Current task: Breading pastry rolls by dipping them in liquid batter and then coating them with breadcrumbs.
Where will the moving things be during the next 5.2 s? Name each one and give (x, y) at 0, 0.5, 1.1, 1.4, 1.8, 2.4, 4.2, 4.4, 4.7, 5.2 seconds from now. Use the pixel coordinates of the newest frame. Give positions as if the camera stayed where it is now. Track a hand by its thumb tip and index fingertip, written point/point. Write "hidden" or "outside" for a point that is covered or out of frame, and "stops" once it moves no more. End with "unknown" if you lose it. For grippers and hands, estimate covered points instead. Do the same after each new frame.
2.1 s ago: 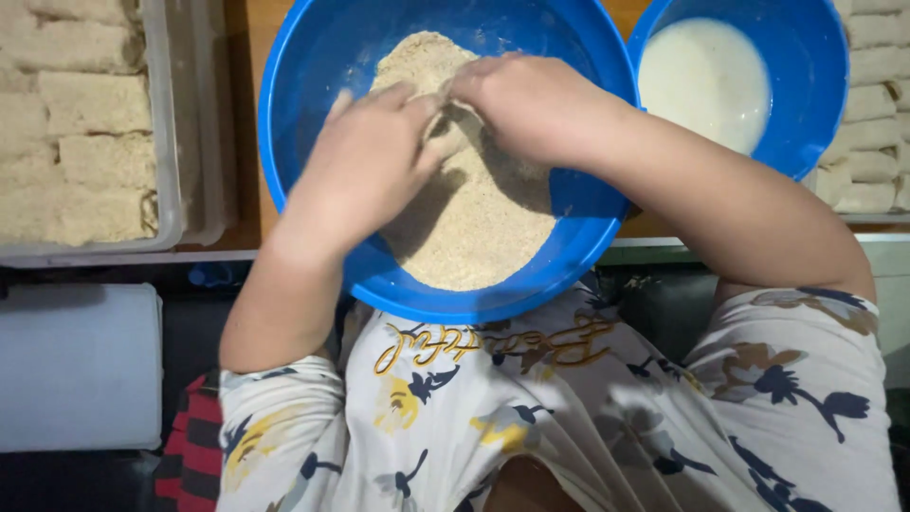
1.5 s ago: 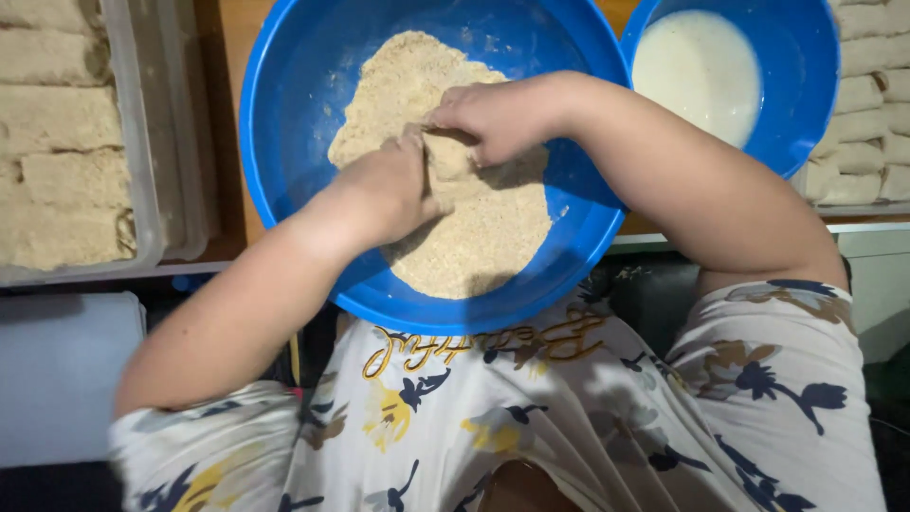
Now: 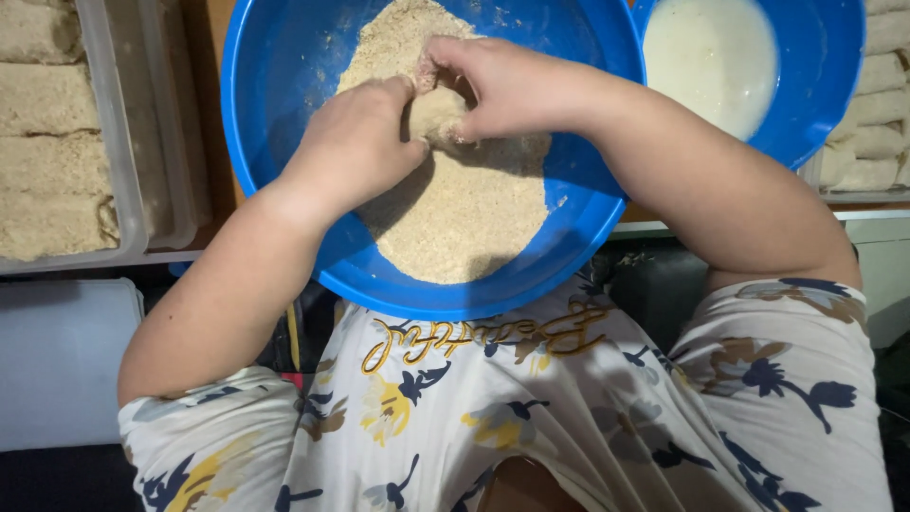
breadcrumb-coated pastry roll: (437, 117) (437, 128) (437, 112) (444, 116) (444, 112) (448, 94) outside outside outside outside
left hand: (416, 143)/(409, 107) (420, 151)/(403, 84) (428, 147)/(410, 50) (429, 134)/outside (412, 132)/(406, 30) (436, 144)/(425, 49) unknown
right hand: (459, 135)/(427, 81) (459, 157)/(428, 109) (444, 147)/(427, 77) (450, 146)/(416, 81) (469, 129)/(450, 100) (459, 111)/(435, 72) (56, 4)/(50, 14) outside outside outside

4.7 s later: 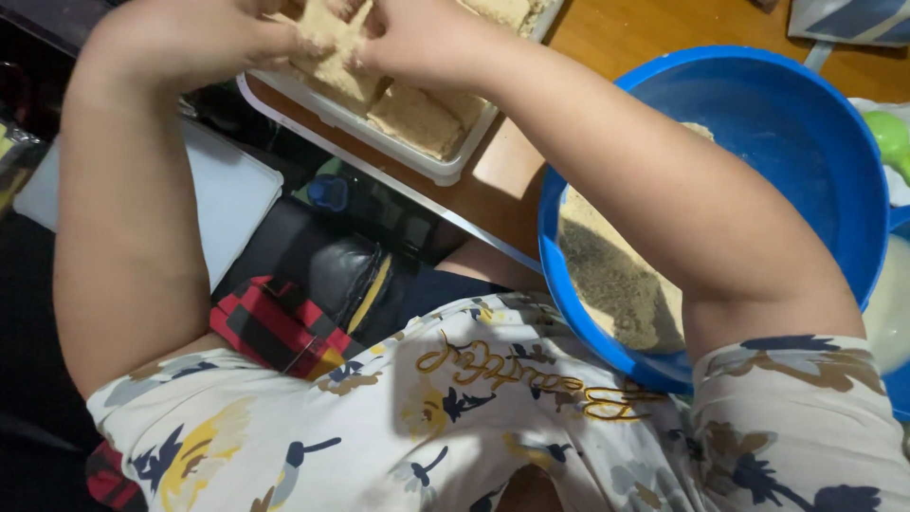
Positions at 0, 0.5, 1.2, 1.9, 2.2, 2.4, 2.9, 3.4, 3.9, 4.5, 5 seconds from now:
breadcrumb-coated pastry roll: (333, 43) (364, 59) (358, 78) (354, 94) (431, 113) (431, 113) (431, 113) hidden hidden hidden hidden
left hand: (317, 46)/(319, 40) (341, 72)/(345, 29) (344, 81)/(349, 53) (334, 90)/(347, 66) (402, 88)/(410, 43) (582, 198)/(635, 165) (635, 259)/(656, 243) (606, 246)/(657, 238) (610, 288)/(614, 282) (616, 268)/(653, 256) (622, 286)/(639, 284)
right hand: (355, 61)/(353, 26) (382, 73)/(367, 24) (362, 80)/(367, 74) (374, 105)/(355, 93) (508, 91)/(457, 53) (696, 182)/(639, 145) (729, 280)/(721, 243) (732, 281)/(728, 262) (749, 286)/(739, 261) (736, 290)/(728, 266) (742, 288)/(730, 267)

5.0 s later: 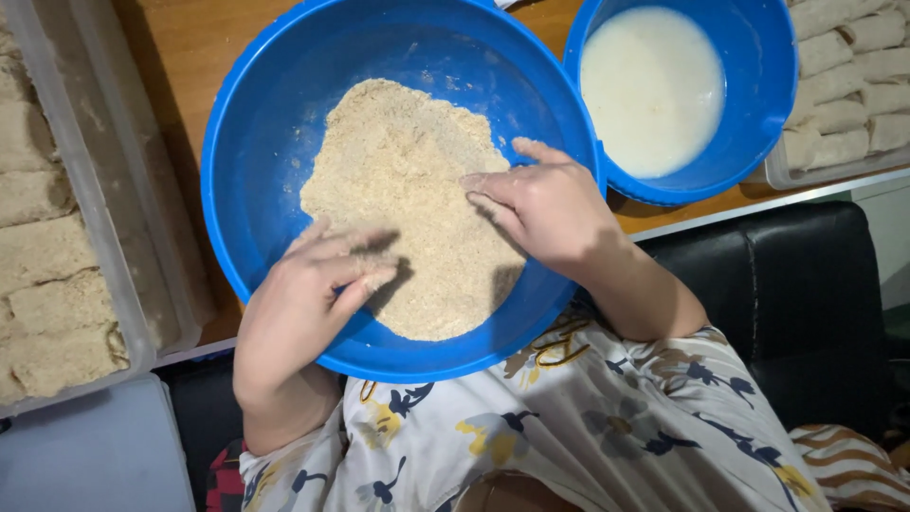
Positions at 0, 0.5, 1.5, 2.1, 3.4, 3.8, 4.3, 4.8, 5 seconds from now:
left hand: (382, 282)/(398, 266) (375, 278)/(389, 253) (391, 285)/(397, 273) (386, 272)/(393, 222) (375, 270)/(394, 234) (385, 275)/(382, 258) (553, 224)/(588, 138) unknown
right hand: (485, 201)/(467, 189) (481, 206)/(470, 197) (481, 246)/(464, 233) (480, 238)/(451, 223) (471, 234)/(464, 221) (456, 225)/(418, 204) (714, 150)/(709, 116) (803, 122)/(801, 112) (794, 144)/(803, 128)

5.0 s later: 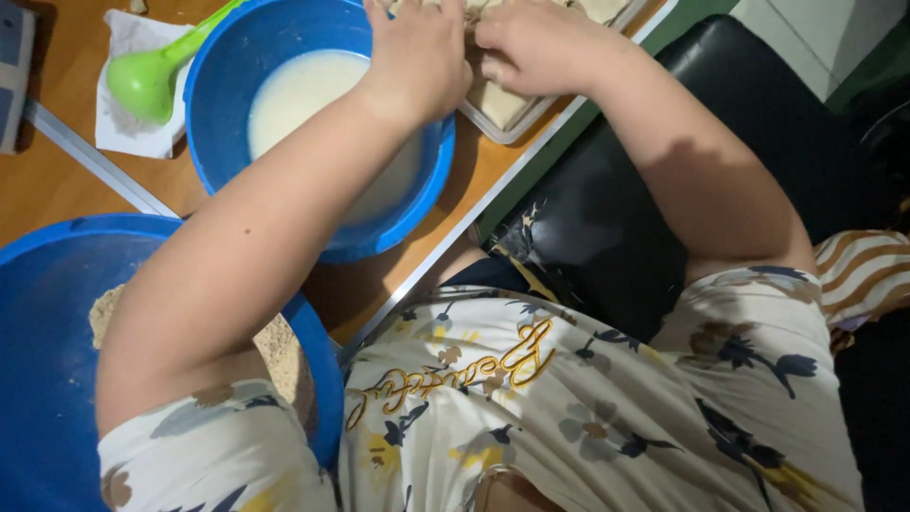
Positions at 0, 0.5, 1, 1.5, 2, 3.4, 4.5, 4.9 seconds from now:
pale folded pastry roll: (481, 28) (484, 39) (350, 117) (338, 117) (336, 113) (239, 98) (306, 88) (309, 100)
left hand: (453, 52)/(451, 2) (486, 51)/outside (349, 129)/(340, 96) (324, 136)/(329, 130) (331, 131)/(321, 126) (276, 105)/(241, 77) (317, 83)/(295, 50) (319, 78)/(307, 51)
right hand: (492, 70)/(490, 51) (494, 57)/(477, 17) (381, 112)/(356, 88) (363, 121)/(346, 108) (357, 119)/(337, 94) (286, 101)/(250, 62) (343, 94)/(323, 60) (340, 99)/(318, 64)

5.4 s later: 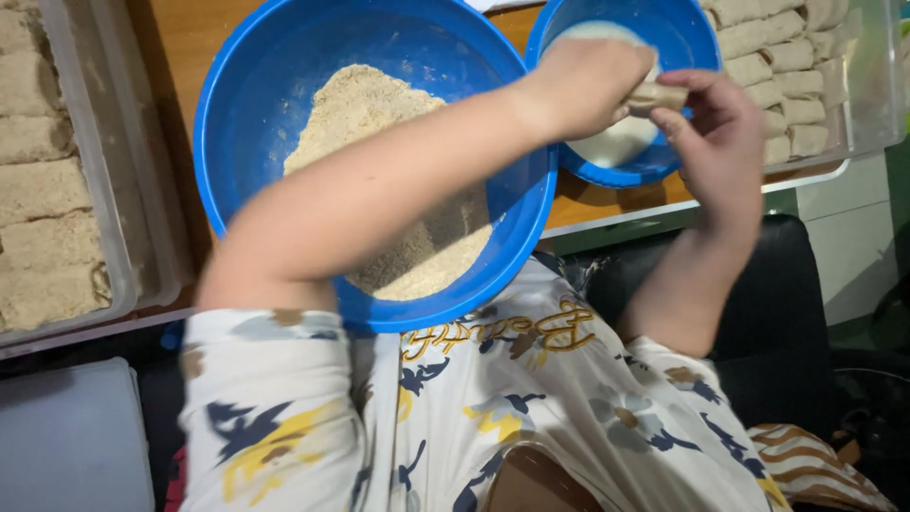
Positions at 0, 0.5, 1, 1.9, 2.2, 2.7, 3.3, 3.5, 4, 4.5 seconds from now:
pale folded pastry roll: (654, 95) (426, 160) (389, 194) (392, 190) (392, 190) (392, 190) hidden hidden hidden hidden
left hand: (628, 103)/(635, 71) (417, 184)/(408, 164) (381, 209)/(371, 186) (339, 83)/(379, 97) (363, 99)/(349, 99) (361, 169)/(362, 155) (375, 202)/(360, 204) (363, 200)/(366, 181) (369, 224)/(383, 202) (362, 246)/(394, 215)
right hand: (653, 116)/(663, 85) (454, 165)/(434, 142) (409, 193)/(397, 175) (359, 80)/(346, 113) (358, 86)/(351, 104) (388, 150)/(380, 137) (437, 174)/(398, 162) (435, 170)/(398, 152) (430, 197)/(404, 181) (446, 208)/(402, 198)

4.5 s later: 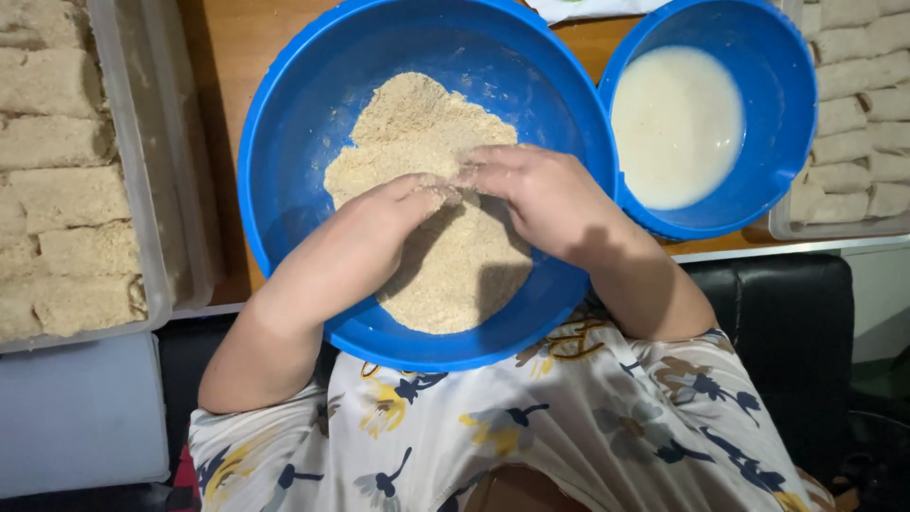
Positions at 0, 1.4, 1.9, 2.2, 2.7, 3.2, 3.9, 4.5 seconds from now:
left hand: (414, 229)/(451, 199) (427, 171)/(436, 122) (376, 122)/(366, 137) (389, 112)/(399, 136) (413, 116)/(395, 126) (433, 159)/(401, 100) (436, 188)/(420, 132) (403, 182)/(389, 139)
right hand: (503, 194)/(458, 178) (503, 161)/(471, 121) (490, 102)/(507, 100) (464, 92)/(473, 111) (454, 89)/(458, 93) (463, 156)/(433, 115) (452, 193)/(427, 132) (455, 153)/(431, 128)

